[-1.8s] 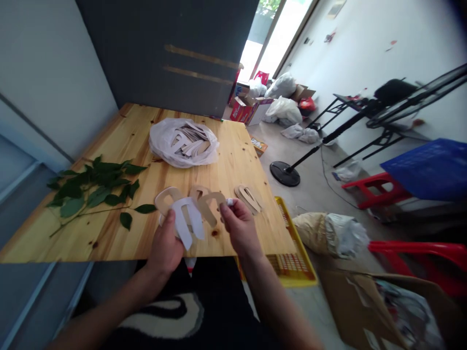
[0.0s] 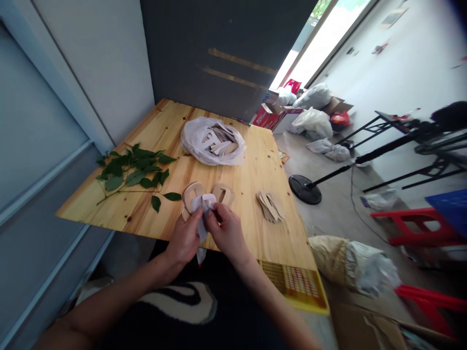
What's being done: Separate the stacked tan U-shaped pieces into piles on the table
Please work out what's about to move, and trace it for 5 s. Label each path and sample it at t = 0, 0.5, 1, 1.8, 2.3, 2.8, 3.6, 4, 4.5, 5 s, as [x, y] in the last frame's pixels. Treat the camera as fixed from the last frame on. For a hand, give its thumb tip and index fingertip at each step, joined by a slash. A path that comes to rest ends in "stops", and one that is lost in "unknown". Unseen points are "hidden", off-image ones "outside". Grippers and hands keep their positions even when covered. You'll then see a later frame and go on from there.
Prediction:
stack of tan and white U-shaped pieces: [198, 202] [202, 204] [192, 201] [178, 196] [197, 200] [207, 207] [207, 201] [199, 200] [199, 200] [192, 202]
tan U-shaped piece: hidden hidden [209, 216] [221, 194] stops
tan U-shaped piece: hidden hidden hidden [191, 205] [207, 211] [277, 200] [270, 204] stops
right hand: [210, 212]/[209, 218] [211, 211]/[216, 222] [215, 210]/[217, 217] [232, 192]/[234, 187] [221, 205]/[222, 211] [286, 191]/[286, 200] [207, 214]/[212, 218] [201, 214]/[206, 215] [207, 213]/[208, 217] [217, 208]/[219, 216]

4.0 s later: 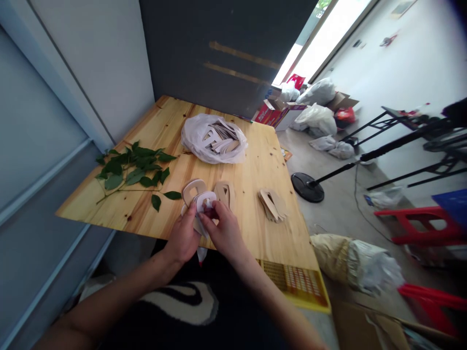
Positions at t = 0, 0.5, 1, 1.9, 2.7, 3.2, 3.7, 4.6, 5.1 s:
stack of tan and white U-shaped pieces: [199, 199] [199, 199] [192, 201] [191, 193] [200, 195] [200, 195] [199, 195] [200, 189] [201, 185]
tan U-shaped piece: hidden hidden [203, 210] [222, 196] stops
left hand: [197, 200]/[205, 199] [206, 206]/[205, 199] [201, 205]/[199, 198] [193, 195]/[195, 187] [201, 197]/[205, 191] [200, 196]/[206, 191] [200, 196]/[205, 190] [200, 191]/[205, 185] [202, 185]/[208, 181]
right hand: [202, 214]/[206, 215] [208, 212]/[209, 217] [218, 207]/[220, 215] [235, 187]/[237, 189] [237, 201]/[236, 203] [231, 196]/[227, 198] [228, 196]/[226, 203] [238, 193]/[234, 193] [238, 196]/[235, 198]

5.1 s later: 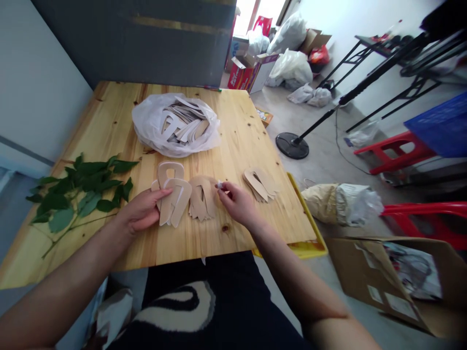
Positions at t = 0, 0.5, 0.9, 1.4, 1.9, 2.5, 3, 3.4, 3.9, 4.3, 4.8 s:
stack of tan and white U-shaped pieces: [172, 192] [178, 184] [164, 191] [172, 204] [172, 192] [182, 177] [178, 198] [177, 199] [176, 199] [176, 192] [177, 185]
left hand: [173, 192]/[180, 183] [180, 183]/[186, 177] [165, 190]/[171, 184] [173, 205]/[180, 195] [173, 191]/[180, 185] [184, 177]/[188, 173] [178, 197]/[184, 194] stops
right hand: [218, 191]/[216, 193] [216, 185]/[213, 186] [221, 187]/[218, 185] [224, 195]/[221, 197] [211, 180]/[211, 172] [218, 177]/[212, 174] [224, 198]/[219, 197] [218, 200]/[218, 209] [213, 204]/[209, 209] [230, 200]/[225, 203] [222, 212]/[225, 215]

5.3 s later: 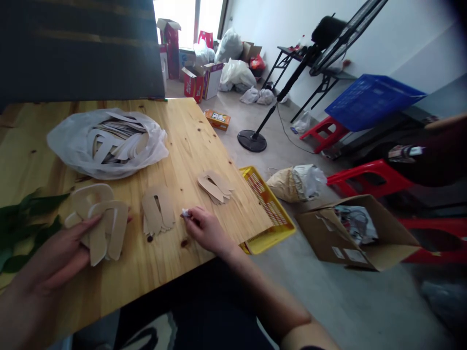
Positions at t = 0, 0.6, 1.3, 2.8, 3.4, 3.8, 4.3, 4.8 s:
stack of tan and white U-shaped pieces: [98, 219] [101, 246] [98, 247] [138, 260] [143, 269] [140, 278] [147, 287] [150, 265]
tan U-shaped piece: hidden hidden hidden [150, 267] [156, 280] [155, 289] [162, 299] [170, 272]
left hand: [105, 218]/[119, 206] [103, 247]/[111, 224] [102, 247]/[108, 224] [138, 260]/[145, 247] [141, 263]/[151, 249] [136, 271]/[151, 252] [143, 277]/[159, 261] [147, 257]/[160, 241]
right hand: [186, 218]/[187, 225] [188, 216]/[188, 222] [188, 217]/[190, 225] [164, 247]/[167, 246] [162, 255]/[175, 258] [162, 264]/[171, 260] [171, 280]/[177, 280] [180, 251]/[185, 247]

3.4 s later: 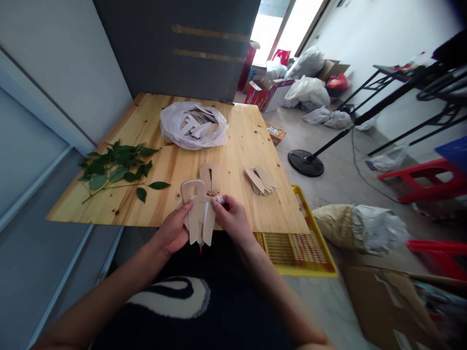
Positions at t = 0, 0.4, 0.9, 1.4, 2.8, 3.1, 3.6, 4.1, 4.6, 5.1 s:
stack of tan and white U-shaped pieces: [196, 206] [195, 209] [200, 214] [204, 203] [170, 190] [169, 186] [173, 184] [179, 189] [201, 192] [205, 191]
tan U-shaped piece: [202, 217] [202, 219] [206, 224] [213, 214] [186, 198] [185, 194] [188, 191] [193, 198] [214, 204] [223, 203]
left hand: [195, 202]/[203, 198] [193, 204]/[204, 198] [198, 208]/[209, 204] [202, 198]/[211, 194] [174, 193]/[178, 185] [174, 187]/[176, 181] [177, 184]/[179, 178] [186, 192]/[188, 183] [205, 197]/[209, 190] [212, 194]/[215, 188]
right hand: [212, 200]/[219, 210] [213, 205]/[217, 207] [218, 214]/[220, 219] [229, 198]/[229, 203] [223, 193]/[219, 195] [223, 195]/[220, 200] [222, 196]/[220, 201] [214, 199]/[212, 202] [235, 187]/[232, 194] [240, 186]/[239, 195]

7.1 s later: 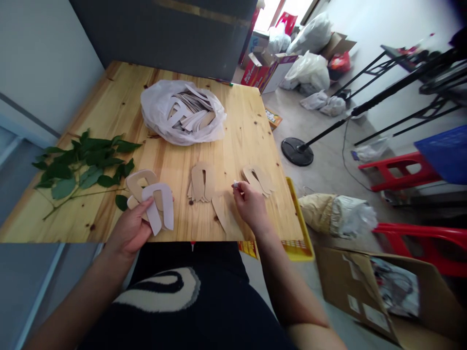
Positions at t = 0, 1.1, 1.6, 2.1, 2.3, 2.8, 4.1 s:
stack of tan and white U-shaped pieces: [150, 197] [175, 185] [176, 184] [170, 184] [170, 184] [169, 185] [163, 191]
tan U-shaped piece: [202, 181] [202, 181] [204, 182] [206, 180] [207, 179] [215, 171] [203, 182]
left hand: [154, 199]/[157, 186] [176, 184]/[185, 179] [177, 183]/[187, 176] [173, 183]/[181, 175] [173, 183]/[181, 174] [172, 183]/[180, 175] [167, 192]/[175, 185]
right hand: [235, 188]/[233, 190] [208, 172]/[208, 167] [206, 172]/[209, 168] [210, 165]/[216, 166] [211, 164]/[218, 164] [222, 158]/[229, 159] [212, 166]/[214, 165]

